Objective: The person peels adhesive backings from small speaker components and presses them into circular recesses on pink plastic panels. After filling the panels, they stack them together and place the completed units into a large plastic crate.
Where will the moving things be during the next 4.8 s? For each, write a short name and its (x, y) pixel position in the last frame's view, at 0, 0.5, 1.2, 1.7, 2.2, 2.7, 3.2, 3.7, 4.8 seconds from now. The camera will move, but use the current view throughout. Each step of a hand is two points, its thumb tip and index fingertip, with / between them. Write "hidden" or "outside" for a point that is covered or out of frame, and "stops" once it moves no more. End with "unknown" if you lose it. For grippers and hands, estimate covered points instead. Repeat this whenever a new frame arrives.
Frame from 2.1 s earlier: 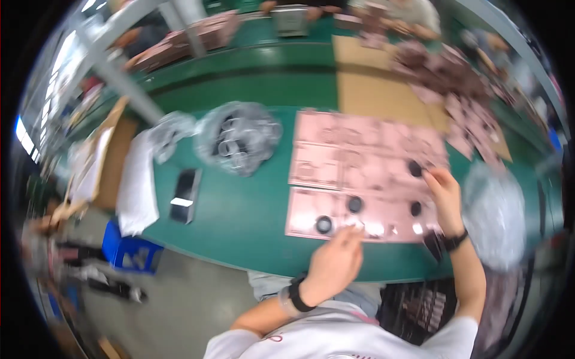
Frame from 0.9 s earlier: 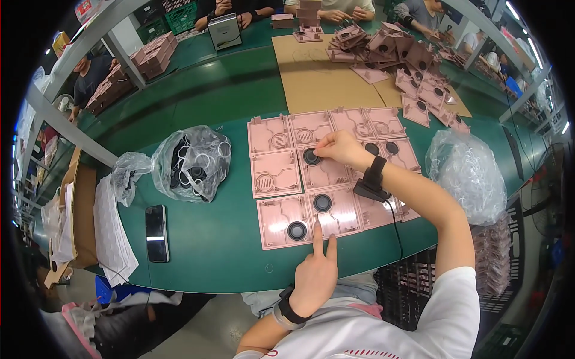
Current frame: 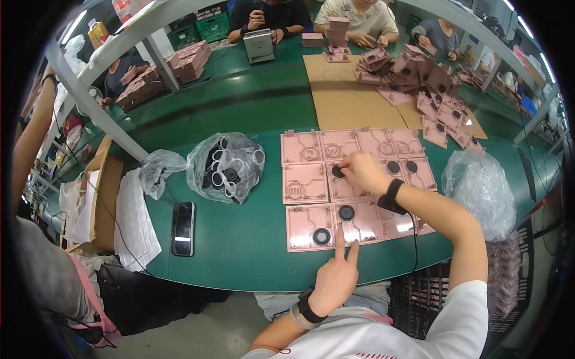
left hand: (350, 269)/(353, 244) (364, 255)/(364, 237) (356, 231)/(367, 223) (359, 232)/(371, 226) (350, 221)/(362, 215) (349, 225)/(365, 227) (360, 232)/(362, 229) (365, 235)/(362, 231) (367, 235)/(365, 232)
right hand: (346, 171)/(343, 167) (351, 174)/(342, 171) (364, 252)/(365, 244) (367, 253)/(364, 253) (383, 221)/(378, 221) (388, 223)/(394, 215) (387, 226)/(392, 217) (384, 231)/(386, 213) (380, 236)/(381, 230)

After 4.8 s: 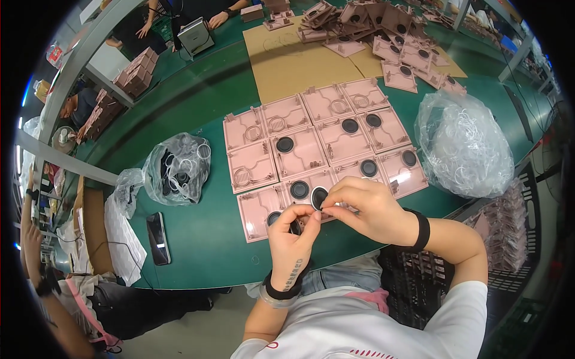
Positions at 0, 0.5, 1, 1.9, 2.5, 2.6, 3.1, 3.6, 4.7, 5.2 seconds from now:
black round speaker disc: (320, 198) (320, 197) (317, 196) (329, 195) (320, 200) (322, 201) (325, 197) (326, 187) (329, 181) (334, 180)
left hand: (318, 214)/(316, 210) (319, 213)/(316, 211) (323, 212)/(318, 212) (329, 204)/(329, 204) (308, 207)/(313, 209) (309, 207)/(314, 209) (311, 207)/(320, 202) (280, 203)/(298, 196) (174, 353)/(176, 338) outside
right hand: (332, 214)/(331, 206) (332, 212)/(331, 202) (333, 209)/(333, 199) (337, 198)/(337, 180) (338, 203)/(333, 197) (341, 202)/(336, 197) (344, 197)/(340, 194) (345, 186)/(345, 181) (340, 179)/(340, 171) (350, 182)/(352, 174)

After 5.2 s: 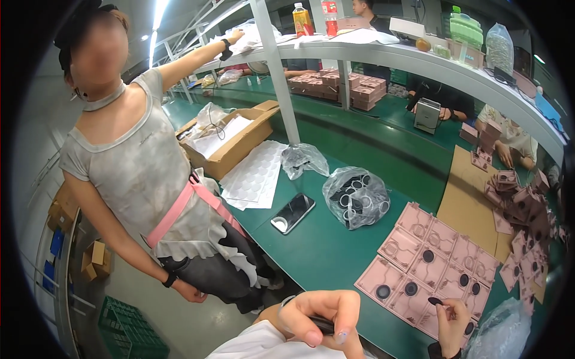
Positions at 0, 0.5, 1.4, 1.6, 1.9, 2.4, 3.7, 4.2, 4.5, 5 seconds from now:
black round speaker disc: (435, 302) (435, 301) (436, 300) (437, 300) (438, 299) (436, 301) (448, 290) (447, 295) stops
left hand: (298, 327)/(326, 321) (318, 334)/(359, 326) (352, 309)/(363, 310) (377, 278)/(384, 287) (364, 271)/(369, 284) (351, 291)/(347, 294) (347, 289)/(351, 290) (349, 272)/(354, 265) (383, 243)/(390, 233) (379, 255)/(388, 244)
right hand: (440, 310)/(446, 307) (439, 309)/(444, 306) (440, 308)/(444, 305) (439, 308)/(445, 304) (442, 307)/(447, 303) (440, 308)/(446, 304) (452, 296)/(454, 292) (449, 299)/(452, 296) stops

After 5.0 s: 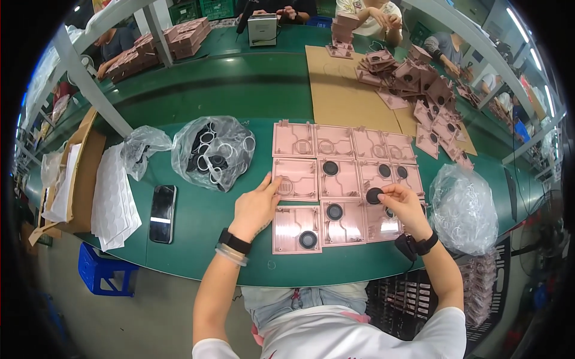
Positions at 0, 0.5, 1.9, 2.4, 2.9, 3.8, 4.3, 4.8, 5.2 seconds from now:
black round speaker disc: (375, 196) (290, 178) (287, 186) stops
black round speaker disc: hidden hidden hidden hidden hidden (353, 237) (362, 228) (360, 227) (351, 220)
left hand: (277, 196)/(279, 180) (272, 210)/(273, 189) (265, 198)/(277, 179) (261, 197)/(275, 187) (283, 190)/(295, 186) (349, 210)/(355, 211) (357, 203)/(369, 202) (365, 206)/(365, 199) (356, 206)/(355, 199)
right hand: (380, 196)/(380, 192) (296, 178)/(296, 174) (288, 181)/(296, 177) (286, 185)/(292, 177) (293, 224)/(294, 218) (365, 245)/(361, 236) (366, 238)/(365, 224) (367, 224)/(366, 220) (362, 223)/(363, 218)

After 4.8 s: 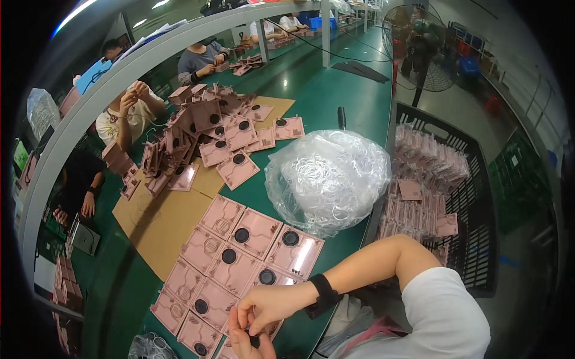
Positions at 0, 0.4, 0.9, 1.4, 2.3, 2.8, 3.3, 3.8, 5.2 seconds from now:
black round speaker disc: (253, 337) (243, 338) (231, 323) (218, 316) (237, 321) (230, 317) (233, 318) (233, 321) (232, 324)
left hand: (233, 328)/(238, 308) (233, 328)/(235, 311) (236, 327)/(239, 322) (236, 326)/(239, 318) (257, 323)/(256, 323) (250, 321)/(250, 319) (252, 324)/(252, 320) (253, 323)/(252, 323) (255, 325)/(255, 329)
right hand: (252, 333)/(251, 327) (250, 335)/(249, 326) (246, 321)/(247, 318) (248, 305)/(235, 303) (252, 312)/(243, 309) (253, 317)/(245, 313) (255, 317)/(247, 313) (257, 318)/(249, 314) (240, 318)/(233, 310)

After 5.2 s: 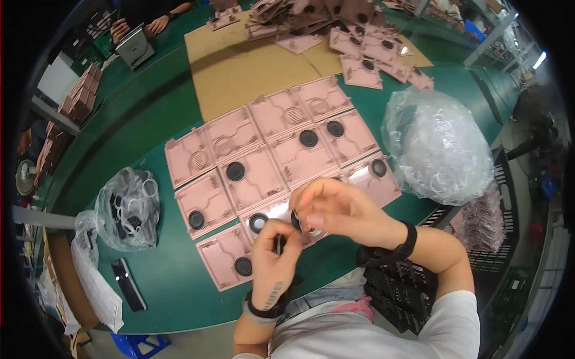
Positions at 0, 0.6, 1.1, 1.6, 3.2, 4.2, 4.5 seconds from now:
black round speaker disc: (296, 220) (288, 201) (318, 106) (318, 107) (335, 107) stops
black round speaker disc: (279, 244) (279, 254) (280, 250) (280, 253) (292, 213) (282, 209) (282, 209)
left hand: (296, 233)/(293, 237) (282, 228)/(289, 229) (281, 224)/(285, 206) (284, 227)/(286, 208) (266, 221)/(277, 215) (275, 221)/(277, 223) (274, 221)/(277, 222)
right hand: (308, 218)/(300, 203) (310, 205)/(309, 193) (324, 103)/(326, 102) (324, 105)/(326, 105) (291, 220)/(293, 212) (288, 213)/(289, 201) (288, 211)/(289, 196)

